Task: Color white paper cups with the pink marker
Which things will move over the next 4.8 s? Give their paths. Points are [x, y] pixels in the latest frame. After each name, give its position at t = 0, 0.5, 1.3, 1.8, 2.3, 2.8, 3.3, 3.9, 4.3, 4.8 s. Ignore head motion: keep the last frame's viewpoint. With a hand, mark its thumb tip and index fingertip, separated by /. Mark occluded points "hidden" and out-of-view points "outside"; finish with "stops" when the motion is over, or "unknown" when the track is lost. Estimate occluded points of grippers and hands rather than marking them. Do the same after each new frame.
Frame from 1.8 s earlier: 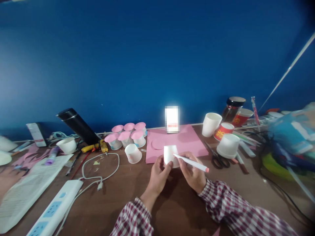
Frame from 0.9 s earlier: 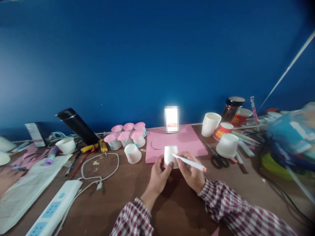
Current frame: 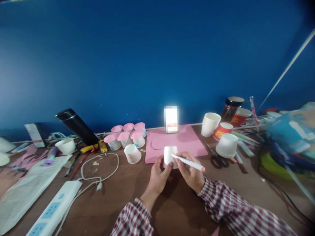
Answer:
white marker with pink end: [188, 162] [189, 163] [190, 162] [186, 161] [185, 161] [186, 157] stops
left hand: [172, 161]/[170, 157] [172, 162]/[170, 156] [169, 160]/[168, 156] [162, 158]/[164, 152] [165, 159]/[163, 151] [171, 163]/[163, 152] [171, 165]/[163, 152] [172, 166]/[165, 153] [172, 165]/[165, 153] [171, 161]/[164, 152]
right hand: [178, 158]/[176, 158] [178, 159]/[177, 158] [179, 159]/[177, 158] [180, 155]/[177, 150] [179, 157]/[176, 151] [182, 152]/[179, 147] [181, 151]/[179, 146] [180, 152]/[178, 147] stops

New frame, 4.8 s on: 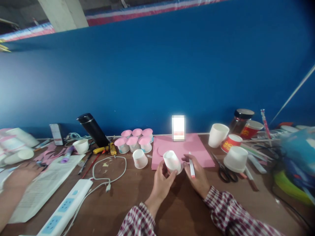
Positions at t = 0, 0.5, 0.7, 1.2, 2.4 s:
white paper cup: [172, 162] [169, 161] [171, 160] [167, 160] [134, 145]
white marker with pink end: [191, 166] [188, 170] [189, 169] [196, 174] [190, 170]
left hand: [177, 170]/[170, 160] [174, 167]/[169, 160] [171, 165]/[169, 159] [161, 161]/[168, 158] [139, 151]/[134, 144]
right hand: [185, 162]/[184, 156] [179, 169]/[180, 160] [180, 167]/[182, 158] [187, 168]/[186, 162] [182, 165]/[182, 160]

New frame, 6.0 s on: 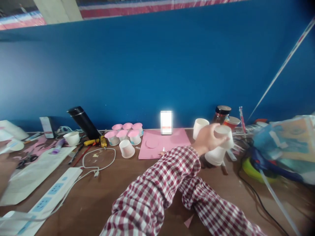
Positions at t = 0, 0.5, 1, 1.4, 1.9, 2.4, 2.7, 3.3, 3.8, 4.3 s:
white marker with pink end: hidden [165, 169] [169, 159] [174, 156] [175, 158] [176, 159] [177, 155] [172, 156] [178, 153] [176, 155]
white paper cup: [223, 137] [189, 131] [155, 153] [159, 160] [161, 163] [163, 168] [160, 156] [158, 155] [165, 151] [163, 154]
left hand: [231, 139]/[221, 125] [182, 127]/[181, 122] [148, 148]/[152, 149] [150, 156]/[152, 155] [150, 159]/[155, 159] [154, 165]/[155, 161] [152, 152]/[154, 151] [150, 150]/[153, 150] [157, 154]/[156, 148] [167, 161]/[155, 147]

